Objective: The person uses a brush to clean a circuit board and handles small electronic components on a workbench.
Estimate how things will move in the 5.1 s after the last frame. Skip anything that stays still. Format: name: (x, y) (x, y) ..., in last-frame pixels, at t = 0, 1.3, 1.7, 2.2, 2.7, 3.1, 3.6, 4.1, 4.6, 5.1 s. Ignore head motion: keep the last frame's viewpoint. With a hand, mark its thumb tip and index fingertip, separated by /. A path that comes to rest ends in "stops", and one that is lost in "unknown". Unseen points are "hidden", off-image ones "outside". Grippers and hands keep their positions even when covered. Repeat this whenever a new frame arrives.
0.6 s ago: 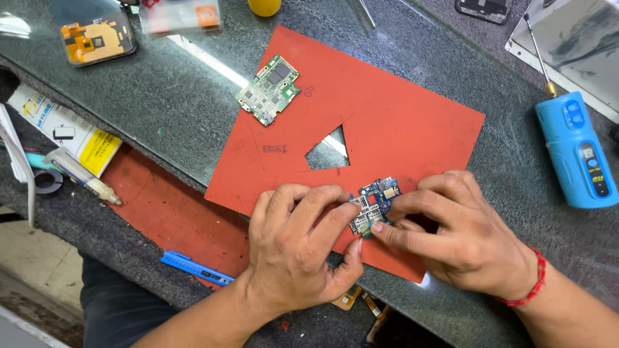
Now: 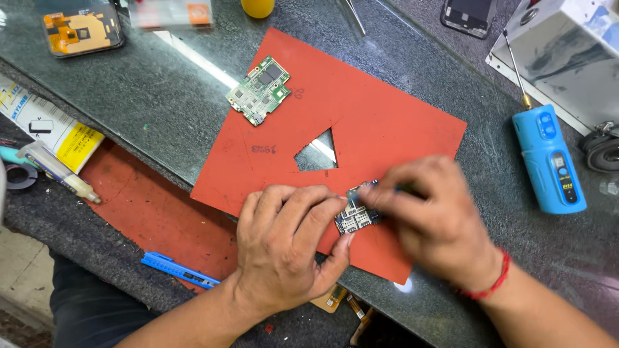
small brush with blue head and green handle: (379, 193) (366, 216) (384, 202) (415, 178) (407, 195) (390, 174) (383, 183) (385, 192) (385, 203) (381, 205)
right hand: (388, 204)/(364, 191) (367, 228)/(348, 214) (386, 213)/(364, 203) (407, 195)/(386, 186) (404, 204)/(381, 192) (391, 195)/(362, 182) (385, 198)/(361, 188) (386, 211)/(359, 201) (393, 226)/(369, 213) (386, 222)/(363, 210)

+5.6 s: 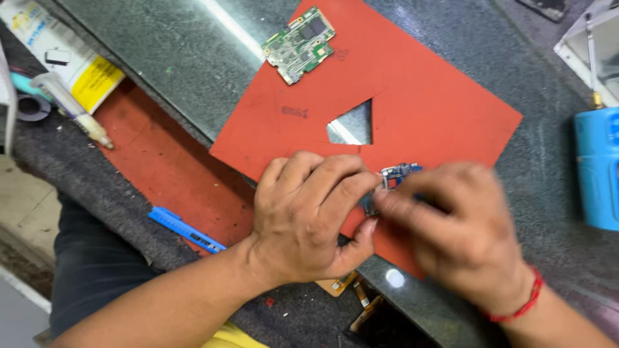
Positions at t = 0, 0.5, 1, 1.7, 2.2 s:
small brush with blue head and green handle: (399, 202) (529, 162) (461, 190) stops
blue circuit board with silver SIM slots: (392, 187) (408, 205) (415, 215) (425, 217) (424, 213)
left hand: (372, 219)/(373, 172) (387, 235)/(378, 173) (371, 225)/(386, 211) (368, 218)/(386, 205) (369, 209)/(387, 197)
right hand: (393, 214)/(378, 197) (509, 167)/(507, 154) (463, 199)/(459, 184) (470, 200)/(463, 186) (465, 203)/(462, 187)

